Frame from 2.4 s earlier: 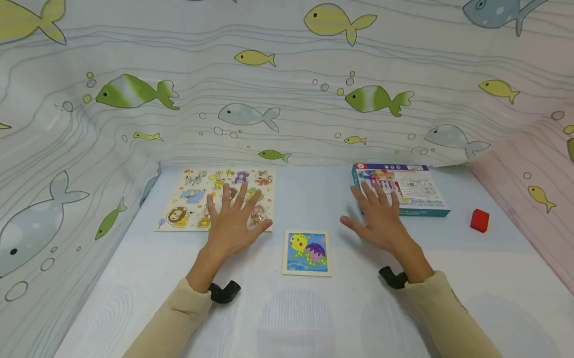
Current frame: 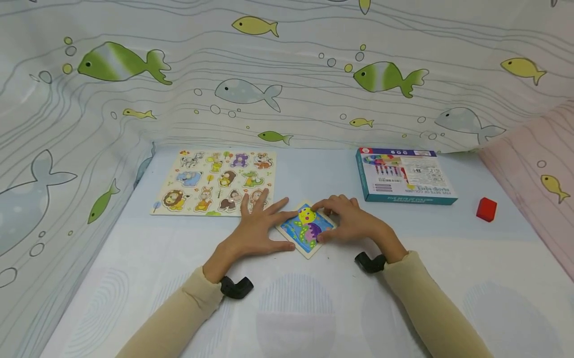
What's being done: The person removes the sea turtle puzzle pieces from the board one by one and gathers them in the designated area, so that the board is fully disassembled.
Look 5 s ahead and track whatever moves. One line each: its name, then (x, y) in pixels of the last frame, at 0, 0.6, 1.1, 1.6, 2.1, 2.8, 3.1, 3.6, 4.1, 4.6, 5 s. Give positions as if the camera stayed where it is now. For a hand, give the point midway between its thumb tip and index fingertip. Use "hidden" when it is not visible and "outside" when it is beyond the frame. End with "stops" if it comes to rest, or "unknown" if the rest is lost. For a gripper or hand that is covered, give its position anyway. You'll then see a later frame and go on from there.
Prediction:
yellow and blue corner puzzle piece: (305, 213) (306, 212) (306, 212) (306, 212) (307, 213) (307, 213) (307, 212) (306, 212) (306, 206) (310, 198) (311, 199)
right hand: (310, 226) (303, 218) (302, 217) (303, 218) (303, 218) (302, 216) (301, 214) (302, 212) (299, 204) (304, 195) (304, 195)

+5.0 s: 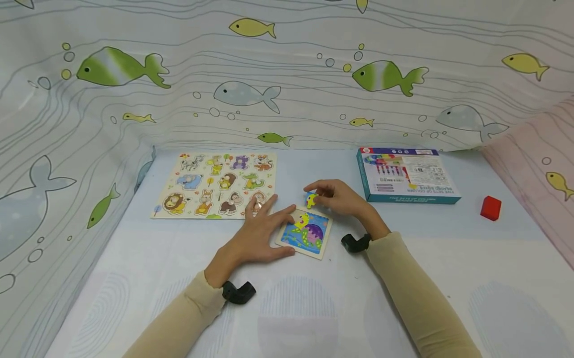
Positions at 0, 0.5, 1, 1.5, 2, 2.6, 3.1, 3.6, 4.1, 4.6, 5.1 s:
yellow and blue corner puzzle piece: (311, 200) (309, 195) (307, 185) (305, 181) (304, 174) (304, 172) stops
right hand: (304, 196) (303, 191) (302, 186) (301, 181) (300, 173) (301, 172) (299, 170) (305, 167) (314, 184) (310, 210) (303, 219)

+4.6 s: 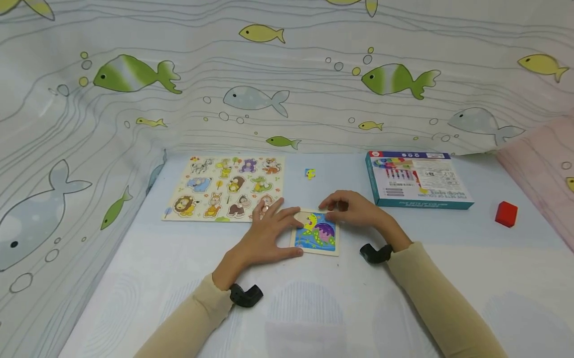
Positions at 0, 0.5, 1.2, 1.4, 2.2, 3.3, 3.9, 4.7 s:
blue and yellow edge puzzle piece: (314, 219) (314, 219) (315, 222) (315, 222) (315, 221) (316, 218) (317, 205) (327, 189)
right hand: (318, 214) (311, 222) (307, 222) (307, 223) (310, 223) (311, 216) (317, 209) (326, 189)

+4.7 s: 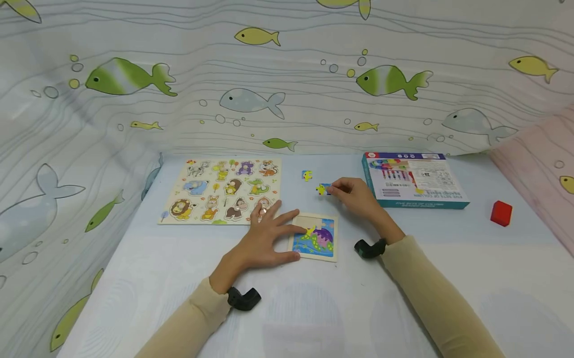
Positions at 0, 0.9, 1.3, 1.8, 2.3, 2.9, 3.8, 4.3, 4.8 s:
blue and yellow edge puzzle piece: (324, 190) (324, 177) (324, 177) (325, 175) (325, 175) (316, 175) (321, 175) stops
right hand: (323, 191) (322, 175) (321, 179) (321, 175) (321, 175) (305, 175) (319, 175) (317, 172) (319, 192)

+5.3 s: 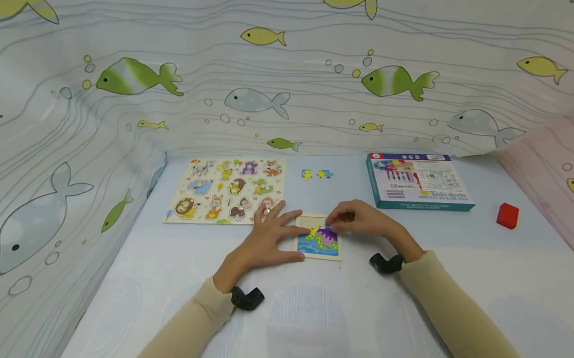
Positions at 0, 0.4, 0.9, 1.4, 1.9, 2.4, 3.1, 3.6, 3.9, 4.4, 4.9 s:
blue and purple corner puzzle piece: (331, 225) (331, 225) (332, 226) (332, 226) (332, 224) (333, 221) (333, 221) (335, 214) (337, 205) (341, 200) (340, 184)
right hand: (324, 227) (323, 231) (324, 232) (325, 232) (325, 232) (326, 223) (328, 225) (331, 217) (333, 208) (336, 200) (334, 181)

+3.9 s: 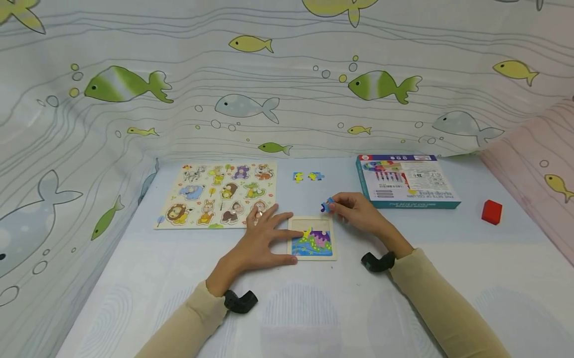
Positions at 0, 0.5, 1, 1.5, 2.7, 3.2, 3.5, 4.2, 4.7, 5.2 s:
blue and purple corner puzzle piece: (327, 206) (332, 201) (330, 185) (333, 181) (331, 177) stops
right hand: (324, 209) (327, 201) (325, 183) (328, 179) (327, 178) (330, 173) (325, 190) (303, 231) (300, 238) (298, 237)

